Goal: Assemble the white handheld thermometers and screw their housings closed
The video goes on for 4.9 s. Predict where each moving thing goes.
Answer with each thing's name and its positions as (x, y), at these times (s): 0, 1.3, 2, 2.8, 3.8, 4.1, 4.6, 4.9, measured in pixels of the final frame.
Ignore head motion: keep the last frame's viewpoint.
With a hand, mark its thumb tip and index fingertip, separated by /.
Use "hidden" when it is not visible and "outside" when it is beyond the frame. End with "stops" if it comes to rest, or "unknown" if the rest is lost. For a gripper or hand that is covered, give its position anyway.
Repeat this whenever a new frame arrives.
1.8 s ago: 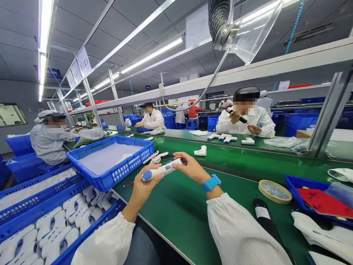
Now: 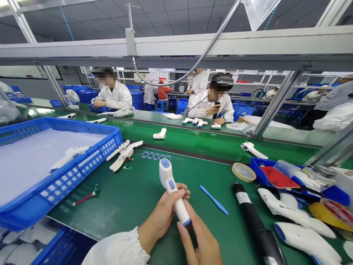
white handheld thermometer with blue trim: (173, 190) (175, 211) (182, 200) (168, 205) (177, 205) (177, 210) (177, 212) (178, 213)
blue battery cap: (187, 222) hidden (211, 224) (198, 228) (201, 226) (202, 233) (202, 238) (200, 234)
left hand: (183, 189)/(186, 188) (185, 218)/(191, 190) (174, 186)/(174, 177) (157, 176)/(158, 189) (158, 174)/(171, 182) (160, 175)/(171, 186) (161, 175)/(171, 186) (161, 176)/(170, 189)
right hand: (183, 224)/(183, 201) (180, 239)/(184, 211) (197, 222)/(207, 204) (190, 230)/(196, 210) (187, 219)/(187, 207) (203, 230)/(188, 207) (203, 238)/(190, 214) (203, 226)/(185, 207)

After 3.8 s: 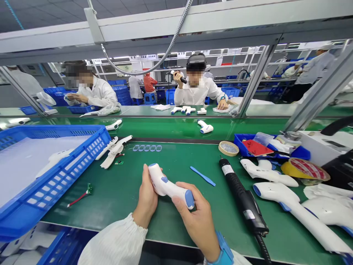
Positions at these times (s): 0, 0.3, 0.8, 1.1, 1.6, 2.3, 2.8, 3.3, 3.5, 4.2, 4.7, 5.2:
white handheld thermometer with blue trim: (168, 187) (168, 191) (168, 192) (168, 194) (169, 195) (172, 202) (174, 207) (178, 194) (180, 185) (163, 162) (169, 180) (171, 180)
blue battery cap: (189, 199) (190, 205) (190, 208) (188, 206) (189, 213) hidden hidden (202, 220) (210, 205) (188, 188) (191, 199) (190, 198)
pair of green batteries: hidden hidden (186, 203) hidden hidden hidden hidden hidden (208, 200) (226, 214) (220, 169) (217, 148)
left hand: (147, 164)/(161, 169) (148, 164)/(161, 172) (149, 164)/(162, 172) (149, 164)/(161, 175) (154, 164)/(162, 175) (150, 164)/(162, 165) (163, 180)/(172, 171) (163, 171)/(169, 175) (167, 165)/(169, 168) (158, 144)/(157, 144) (163, 160)/(162, 162) (168, 173)/(168, 167)
right hand: (175, 196)/(176, 186) (190, 202)/(178, 187) (190, 208)/(179, 192) (189, 198)/(175, 188) (189, 195)/(177, 196) unknown

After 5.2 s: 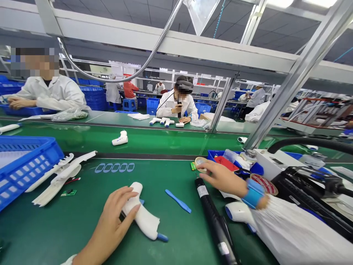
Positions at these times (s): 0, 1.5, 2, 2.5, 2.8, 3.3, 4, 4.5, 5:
white handheld thermometer with blue trim: (140, 213) (148, 226) (148, 227) (149, 227) (146, 226) (143, 220) (138, 217) (145, 219) (144, 219)
black electric screwdriver: (213, 219) (201, 194) (192, 197) (229, 194) (229, 241) (227, 247) (220, 244) stops
blue plastic pry tool: (178, 201) (178, 201) (178, 201) (178, 201) (178, 201) (178, 201) (181, 223) (178, 227) (175, 227)
blue battery cap: (162, 238) (184, 247) (184, 246) (184, 247) (182, 246) (175, 243) (173, 231) (180, 234) (179, 233)
left hand: (137, 205)/(139, 195) (180, 258)/(173, 228) (179, 260)/(173, 227) (178, 260)/(172, 230) (174, 256)/(173, 229) (165, 242)/(169, 225) (163, 236)/(165, 218) (172, 242)/(169, 222) (172, 241)/(168, 224)
right hand: (200, 175)/(196, 171) (227, 194)/(193, 174) (218, 200)/(181, 184) (252, 205)/(210, 173) (221, 238)/(212, 234) (202, 213)/(194, 209) (184, 223)/(181, 228) (176, 224)/(176, 231) (177, 225)/(176, 229)

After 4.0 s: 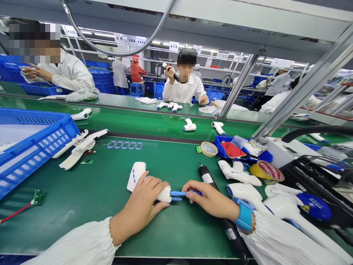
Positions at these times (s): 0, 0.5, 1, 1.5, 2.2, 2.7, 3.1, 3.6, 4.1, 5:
white handheld thermometer with blue trim: (146, 185) (152, 188) (151, 188) (151, 186) (110, 168) (143, 191) (170, 148) (168, 148) (168, 149) (173, 125)
blue plastic pry tool: (184, 194) (181, 196) (178, 197) (182, 187) (186, 176) stops
blue battery cap: (176, 199) (182, 202) (181, 201) (186, 200) (192, 198) stops
left hand: (167, 201)/(170, 188) (175, 206)/(174, 192) (175, 206)/(172, 194) (175, 207)/(172, 195) (93, 147)/(109, 142) (120, 169)/(136, 169) (165, 242)/(165, 208) stops
right hand: (187, 193)/(184, 197) (180, 194)/(179, 199) (180, 195)/(179, 198) (178, 195)/(176, 196) outside/(154, 218) (158, 204)/(154, 177) (177, 143)/(179, 129) (172, 143)/(171, 131) (172, 142)/(171, 131) (174, 136)/(173, 128)

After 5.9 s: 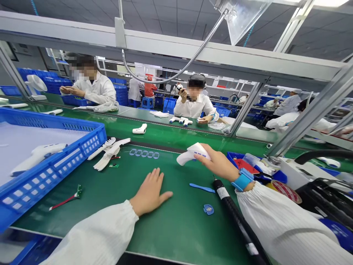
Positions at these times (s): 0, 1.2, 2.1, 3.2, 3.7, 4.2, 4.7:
white handheld thermometer with blue trim: (191, 154) (184, 158) (182, 172) (185, 157) (187, 158) (165, 201) (177, 199)
blue battery cap: (208, 210) (208, 210) (208, 210) (208, 210) (208, 210) (208, 209) (204, 200)
left hand: (175, 203)/(170, 182) (172, 174)/(166, 158) (182, 199)/(177, 172) (163, 169)/(163, 165) (164, 167)/(165, 168) (172, 176)/(175, 177) (184, 209)/(185, 197)
right hand: (197, 154)/(196, 145) (190, 157)/(189, 146) (176, 184)/(172, 172) (192, 153)/(191, 141) (194, 155)/(194, 144) (208, 214)/(199, 201) (209, 195)/(201, 190)

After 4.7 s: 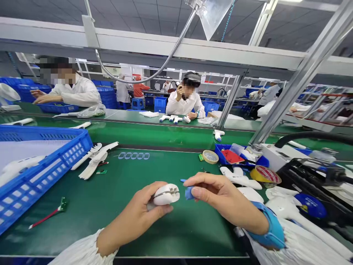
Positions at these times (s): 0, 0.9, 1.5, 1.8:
white handheld thermometer with blue trim: (164, 196) (180, 195) (180, 202) (163, 199)
blue battery cap: (189, 193) (203, 186) (193, 186) (162, 177)
left hand: (171, 205)/(173, 193) (181, 207)/(182, 193) (192, 205)/(189, 189) (174, 180)/(171, 184)
right hand: (191, 188)/(184, 184) (192, 191)/(185, 178) (185, 180)/(180, 177) (196, 151)/(197, 151)

